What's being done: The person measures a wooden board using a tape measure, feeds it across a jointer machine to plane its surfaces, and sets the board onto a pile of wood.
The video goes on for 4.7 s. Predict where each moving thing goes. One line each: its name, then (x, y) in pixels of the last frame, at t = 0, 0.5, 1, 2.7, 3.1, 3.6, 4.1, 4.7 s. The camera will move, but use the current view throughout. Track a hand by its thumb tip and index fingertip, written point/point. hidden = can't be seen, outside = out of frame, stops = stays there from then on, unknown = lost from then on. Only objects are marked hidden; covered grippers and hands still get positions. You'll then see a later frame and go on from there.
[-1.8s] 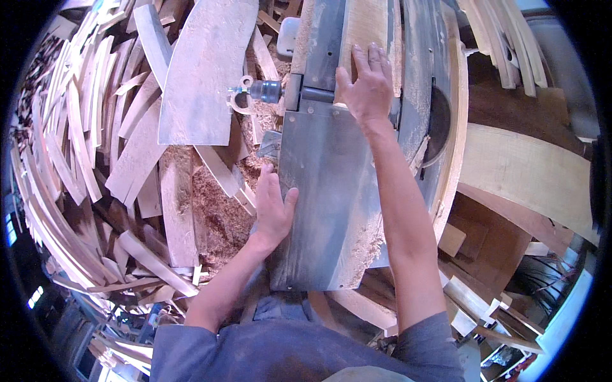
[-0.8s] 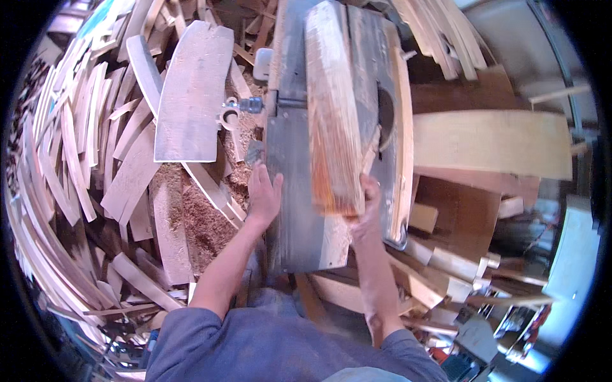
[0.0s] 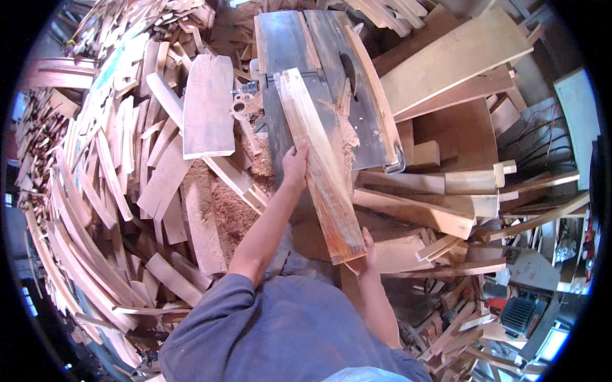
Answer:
thick wooden board with reddish end: (318, 164) (316, 196) (299, 175) (298, 109) (294, 99) (294, 89) (293, 84) (292, 74)
left hand: (302, 141)/(308, 145) (315, 192)/(306, 182) (315, 151)/(297, 132) (316, 97)/(299, 84) (311, 89)/(295, 76) (309, 79)/(294, 68) (307, 73)/(292, 60) (303, 64)/(290, 51)
right hand: (364, 229)/(340, 226) (344, 270)/(341, 264) (317, 258)/(316, 257) (300, 191)/(306, 169) (298, 178)/(303, 160) (296, 168)/(302, 148) (296, 158)/(300, 139) (292, 141)/(296, 122)

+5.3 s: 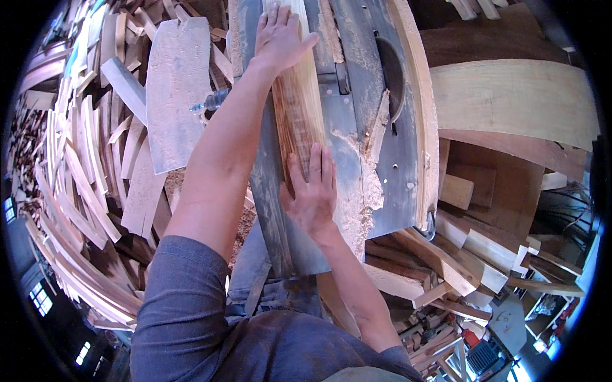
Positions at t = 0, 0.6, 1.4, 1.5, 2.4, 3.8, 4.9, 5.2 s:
thick wooden board with reddish end: (294, 63) (294, 45) (293, 15) (288, 10) outside (319, 242) (343, 289) (325, 268)
left hand: (315, 36)/(294, 11) (316, 18)/(294, 0) outside outside (291, 190)/(273, 176) (309, 241)/(316, 224) (324, 337)/(368, 299) (335, 269)/(326, 248)
right hand: (289, 183)/(296, 154) (286, 159)/(294, 129) (281, 111)/(289, 81) (278, 106)/(285, 76) (282, 37)/(290, 11) (352, 327)/(349, 304) (349, 330)/(353, 314) (338, 331)/(351, 316)

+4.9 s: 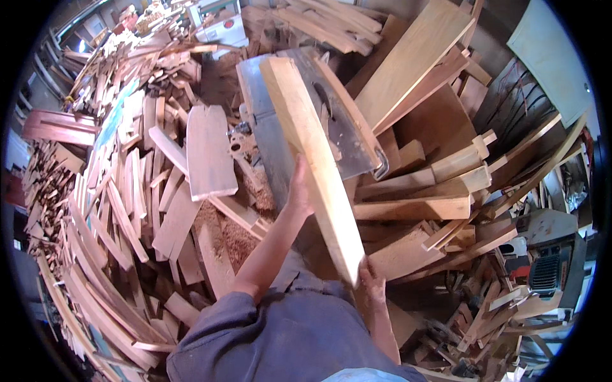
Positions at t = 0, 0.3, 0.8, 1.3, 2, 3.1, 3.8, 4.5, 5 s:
thick wooden board with reddish end: (315, 164) (318, 205) (320, 216) (300, 199) (291, 171) (282, 144) (281, 125) (276, 105) (275, 94)
left hand: (299, 155)/(326, 152) (320, 191)/(315, 192) (321, 181)/(308, 168) (301, 156)/(284, 143) (294, 135)/(281, 126) (286, 115)/(275, 106) (282, 97)/(272, 89) (279, 83)/(269, 76) (279, 76)/(269, 70)
right hand: (361, 267)/(362, 259) (356, 290)/(367, 277) (357, 283)/(351, 283) (339, 269)/(334, 270) (329, 245)/(326, 248) (295, 223)/(303, 194) (292, 187)/(298, 162) (287, 160)/(292, 140) (281, 148)/(289, 128)

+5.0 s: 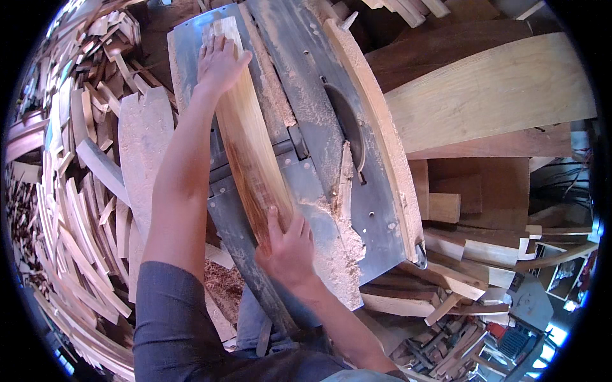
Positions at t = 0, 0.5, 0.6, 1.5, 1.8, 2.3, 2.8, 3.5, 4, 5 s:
thick wooden board with reddish end: (241, 110) (237, 100) (231, 94) (230, 72) (230, 65) (231, 53) (233, 52) (311, 278) (320, 308) (274, 275)
left hand: (248, 53)/(229, 38) (277, 134)/(250, 110) (275, 129)/(248, 107) (262, 84)/(241, 64) (262, 72)/(241, 52) (263, 57)/(242, 38) (215, 184)/(214, 163) (290, 255)/(300, 244) (323, 323)/(308, 315) (280, 228)/(254, 207)
right hand: (266, 244)/(277, 205) (257, 222)/(268, 188) (254, 218)/(265, 187) (240, 172)/(253, 146) (237, 153)/(251, 129) (234, 133)/(250, 109) (244, 133)/(259, 99) (379, 330)/(363, 323) (369, 340)/(361, 338) (320, 335)/(314, 342)

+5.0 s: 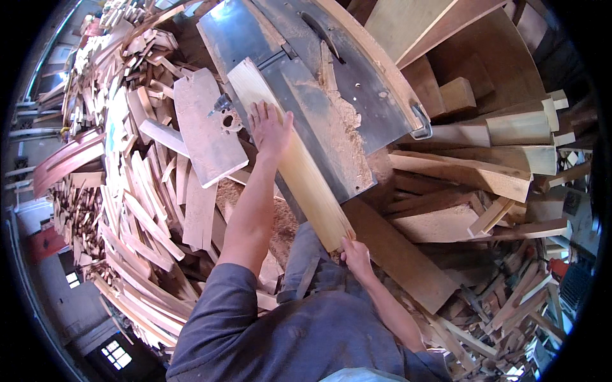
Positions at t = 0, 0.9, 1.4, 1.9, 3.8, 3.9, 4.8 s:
thick wooden board with reddish end: (288, 155) (276, 113) (270, 110) (262, 105) (235, 44) (235, 43) (226, 36)
left hand: (289, 113)/(269, 103) (279, 77)/(260, 69) (270, 70)/(253, 63) (262, 66)/(245, 59) (252, 47)/(236, 43) (251, 46)/(236, 42) (237, 37)/(218, 35)
right hand: (344, 236)/(340, 250) (338, 197)/(335, 215) (323, 192)/(320, 212) (309, 184)/(310, 205) (262, 90)/(263, 110) (261, 91)/(262, 110) (316, 206)/(314, 220)

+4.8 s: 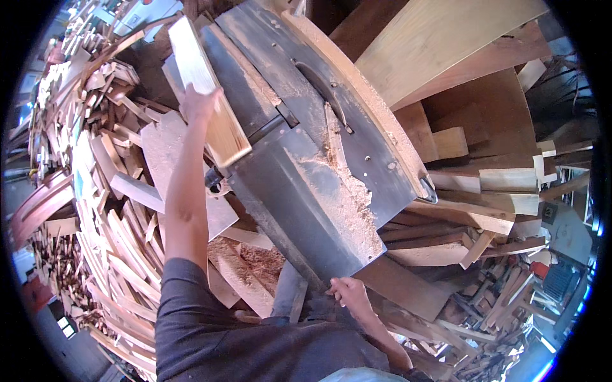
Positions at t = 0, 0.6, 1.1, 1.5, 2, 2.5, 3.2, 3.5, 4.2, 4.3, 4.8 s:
thick wooden board with reddish end: (204, 88) (295, 260) (415, 289) (426, 317) (417, 341) (416, 331) (415, 336) (415, 349) outside outside outside
left hand: (219, 89)/(194, 85) (285, 277)/(307, 234) (413, 302)/(419, 272) (429, 320)/(430, 305) (416, 345)/(418, 332) (417, 327)/(418, 315) (415, 330)/(416, 318) (418, 345)/(417, 337) outside (377, 381)/(379, 378) (367, 326)/(371, 323)
right hand: (334, 279)/(332, 289) (372, 314)/(369, 312) (422, 334)/(416, 323) (397, 352)/(400, 341) (375, 368)/(369, 361) (383, 362)/(379, 357) (373, 368)/(368, 365) (367, 374)/(359, 370) outside outside outside/(306, 377)

